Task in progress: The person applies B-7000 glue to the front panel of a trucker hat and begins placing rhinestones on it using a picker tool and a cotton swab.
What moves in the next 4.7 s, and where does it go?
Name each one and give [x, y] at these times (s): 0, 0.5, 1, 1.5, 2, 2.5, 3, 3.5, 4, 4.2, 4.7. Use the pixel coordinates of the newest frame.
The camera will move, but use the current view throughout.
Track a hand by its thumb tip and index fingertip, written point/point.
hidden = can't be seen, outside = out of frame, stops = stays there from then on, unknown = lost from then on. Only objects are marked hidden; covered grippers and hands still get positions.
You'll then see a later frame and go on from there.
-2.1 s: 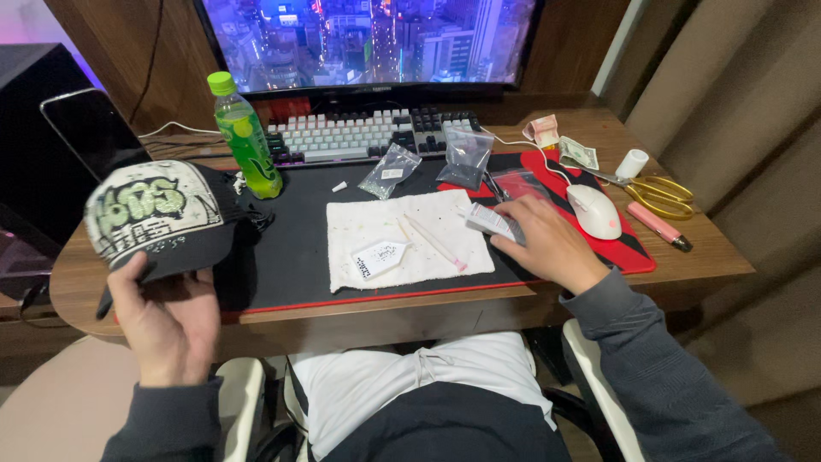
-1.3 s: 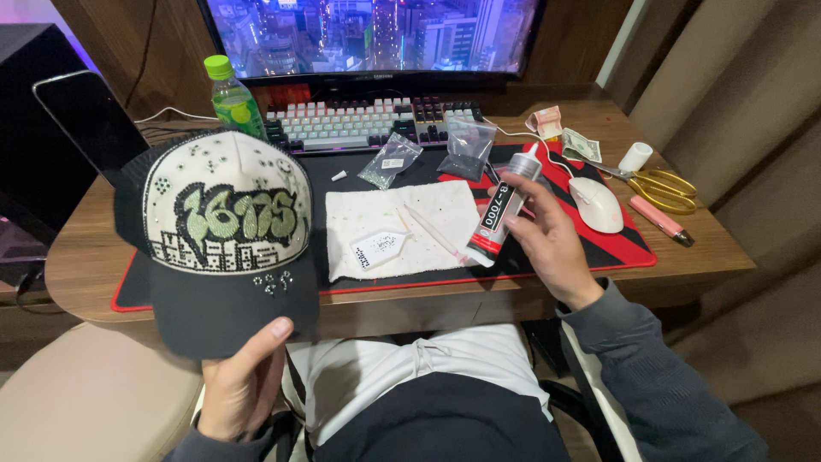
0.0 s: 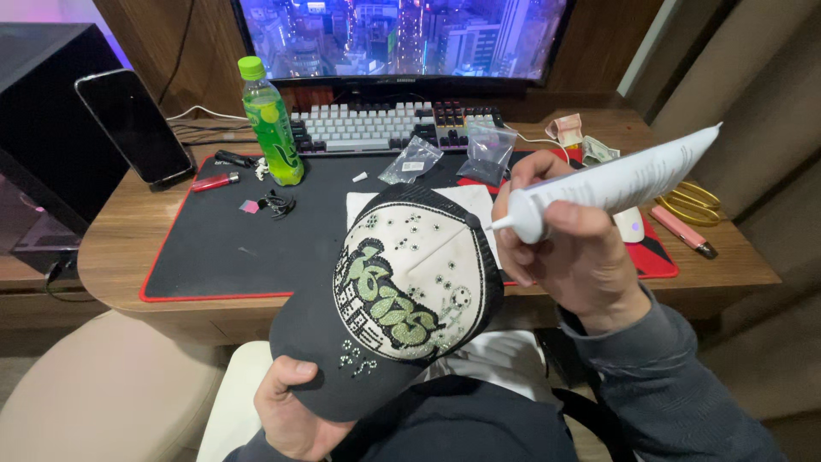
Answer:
B-7000 glue tube: [609, 187] [601, 196] [595, 194] [595, 195] [601, 191] [609, 191] [590, 201] [597, 200] [600, 205] stops
right hand: [548, 212]/[522, 192] [508, 225]/[501, 218] [503, 228]/[496, 222] [500, 230]/[496, 225] [502, 223]/[501, 220] [517, 220]/[503, 214] [492, 232]/[488, 227] [499, 237]/[496, 231] [500, 240]/[495, 233] [492, 236]/[490, 231] [489, 240]/[489, 231]

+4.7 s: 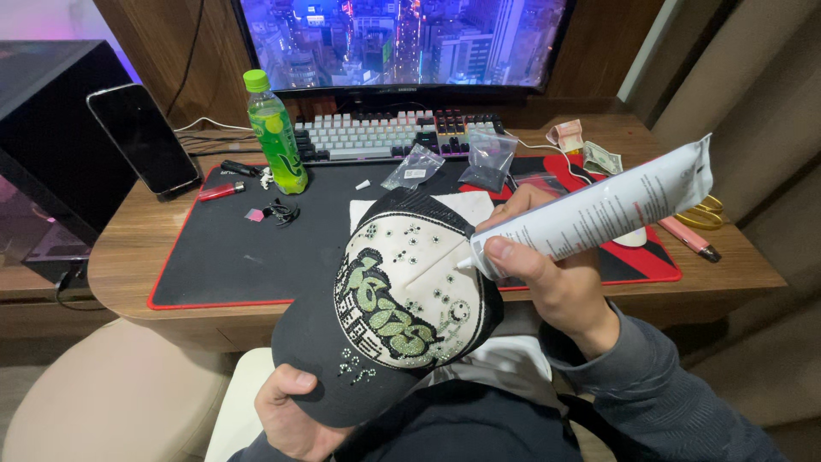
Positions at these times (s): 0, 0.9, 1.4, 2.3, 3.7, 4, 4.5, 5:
black and white trucker hat: [390, 304] [276, 267] [280, 270] [296, 275] [306, 282] stops
B-7000 glue tube: [595, 212] [529, 171] [492, 181] [515, 222] stops
cotton swab: hidden [424, 231] [424, 231] hidden hidden hidden [422, 191] [438, 204]
left hand: [307, 379]/[345, 331] [207, 349]/[230, 276] [211, 351]/[236, 285] [223, 348]/[245, 286] [235, 345]/[258, 285] [234, 346]/[259, 286] [234, 342]/[256, 283] [236, 343]/[253, 288]
right hand: [490, 243]/[490, 235] [502, 196]/[526, 118] [485, 209]/[483, 166] [429, 218]/[424, 224] [425, 218]/[423, 229] [412, 215]/[418, 224] [426, 190]/[421, 199] [444, 198]/[436, 216]

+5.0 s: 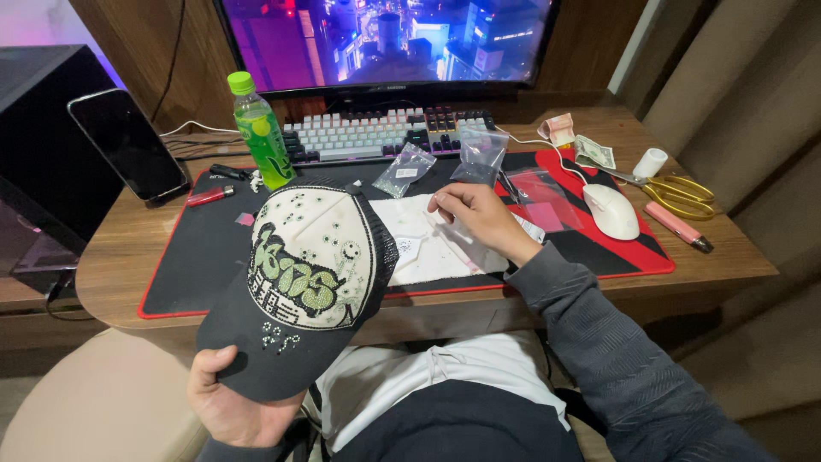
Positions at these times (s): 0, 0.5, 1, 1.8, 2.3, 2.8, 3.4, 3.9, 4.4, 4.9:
black and white trucker hat: [303, 285] [309, 287] [316, 291] [366, 301] stops
cotton swab: [432, 201] [445, 185] [442, 187] [464, 251] [465, 261] [453, 266] [444, 270] stops
left hand: [232, 348]/[248, 292] [238, 349]/[258, 294] [244, 349]/[264, 292] [278, 378]/[309, 312] [267, 395]/[315, 332] [270, 396]/[316, 331] [261, 396]/[307, 331] [260, 396]/[306, 332] [264, 396]/[309, 332] [264, 395]/[309, 339]
right hand: [438, 196]/[431, 214] [449, 178]/[466, 207] [448, 185]/[434, 197] [475, 250]/[479, 245] [493, 252]/[497, 245] [478, 268]/[478, 252] [471, 271]/[469, 256] [474, 267]/[471, 257] [469, 274]/[465, 258] [476, 271]/[473, 257]

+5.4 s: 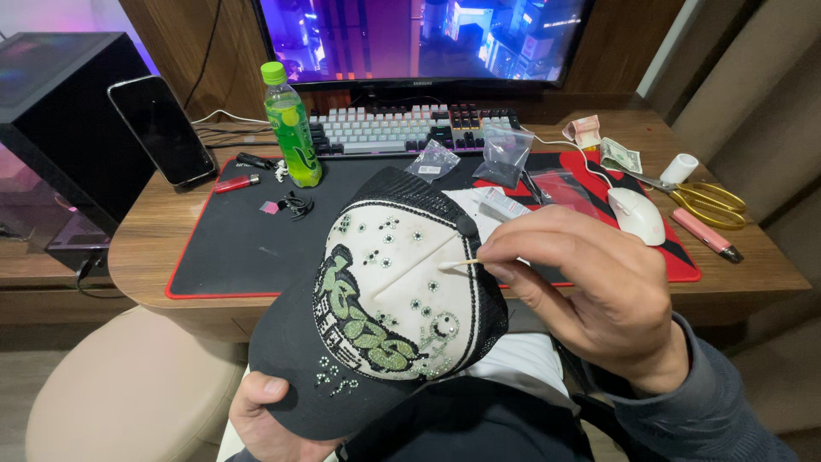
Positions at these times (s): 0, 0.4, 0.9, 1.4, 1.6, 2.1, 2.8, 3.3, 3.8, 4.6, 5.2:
black and white trucker hat: [380, 300] [379, 300] [378, 300] [321, 282] [315, 275] [315, 275] [307, 270] [312, 272] [314, 273] [362, 289] [378, 288]
cotton swab: [471, 262] [470, 269] [473, 260] [491, 184] [492, 192] [494, 212] [497, 234] [497, 234] [497, 234] [497, 234] hidden
white and pink rhinestone picker pen: hidden hidden hidden [468, 239] [468, 239] [455, 225] [435, 205] [429, 208] [424, 209] [570, 151] [548, 211]
left hand: [279, 383]/[324, 328] [281, 382]/[325, 324] [281, 382]/[323, 322] [242, 338]/[272, 283] [238, 334]/[261, 284] [233, 335]/[262, 282] [227, 337]/[260, 283] [230, 336]/[259, 283] [233, 337]/[265, 285] [289, 351]/[314, 296] [299, 358]/[328, 307]
right hand: [500, 264]/[493, 252] [498, 273]/[493, 257] [502, 263]/[496, 253] [506, 177]/[503, 175] [493, 217]/[495, 218] [457, 228]/[456, 208] [421, 210]/[413, 219] [409, 229]/[411, 240] [412, 234]/[412, 243] [523, 164]/[507, 180] [485, 232]/[480, 235]

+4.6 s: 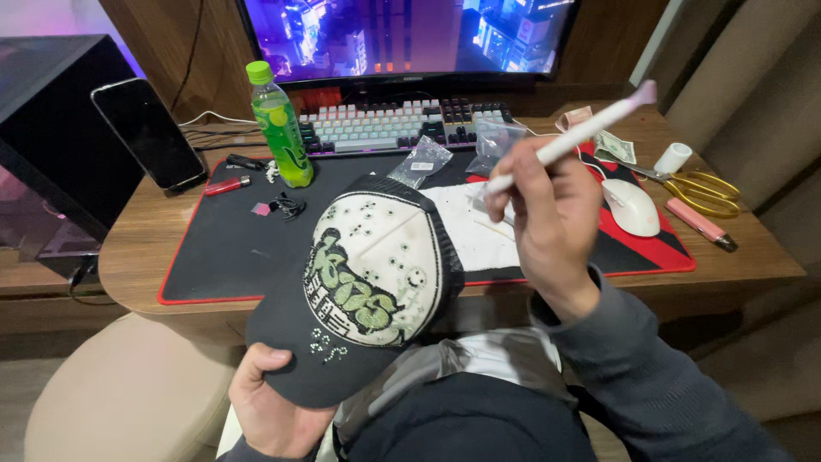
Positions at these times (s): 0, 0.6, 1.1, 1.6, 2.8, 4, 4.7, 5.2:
black and white trucker hat: [359, 287] [375, 286] [373, 285] [371, 285] [309, 270] [354, 283] stops
white and pink rhinestone picker pen: [564, 142] [543, 205] [537, 204] [535, 201] [449, 195] [508, 195] [502, 199] [500, 200]
left hand: [286, 352]/[311, 296] [297, 358]/[326, 306] [295, 357]/[323, 304] [293, 357]/[323, 304] [216, 324]/[250, 280] [274, 344]/[301, 294] stops
right hand: [517, 156]/[502, 173] [480, 228]/[475, 231] [472, 226]/[468, 234] [474, 221]/[469, 225] [428, 216]/[429, 221] [458, 215]/[448, 224] [453, 220]/[445, 230] [450, 221]/[442, 231]

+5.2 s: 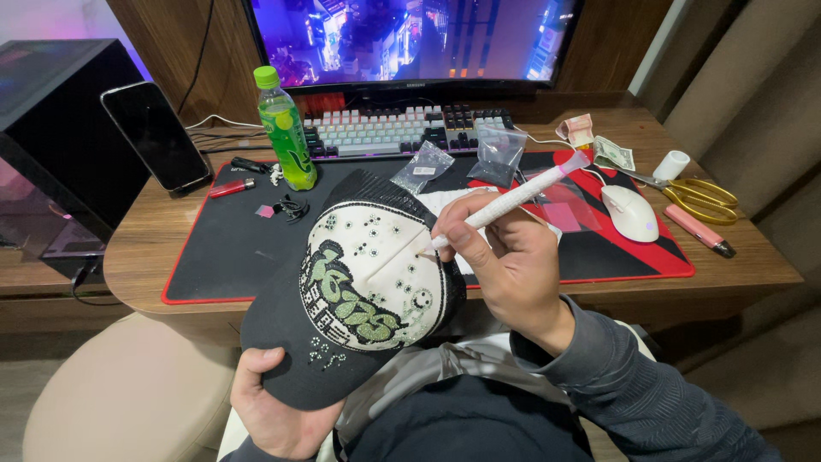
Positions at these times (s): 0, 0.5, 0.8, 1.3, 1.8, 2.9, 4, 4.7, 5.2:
black and white trucker hat: [355, 285] [351, 285] [294, 272] [317, 277] [321, 278] [329, 285] [313, 277] stops
white and pink rhinestone picker pen: [504, 204] [523, 171] [463, 186] [451, 193] [449, 196] [471, 174] [455, 187] [448, 197] [446, 198]
left hand: [278, 349]/[302, 296] [271, 345]/[292, 293] [233, 332]/[248, 281] [249, 334]/[269, 280] [253, 333]/[272, 280] [258, 334]/[281, 287] [248, 328]/[267, 284] stops
right hand: [454, 225]/[446, 235] [491, 178]/[472, 193] [439, 202]/[440, 210] [429, 212]/[432, 222] [427, 216]/[430, 223] [468, 160]/[459, 179] [441, 197]/[434, 212] [427, 217]/[427, 222] [426, 219]/[427, 225]

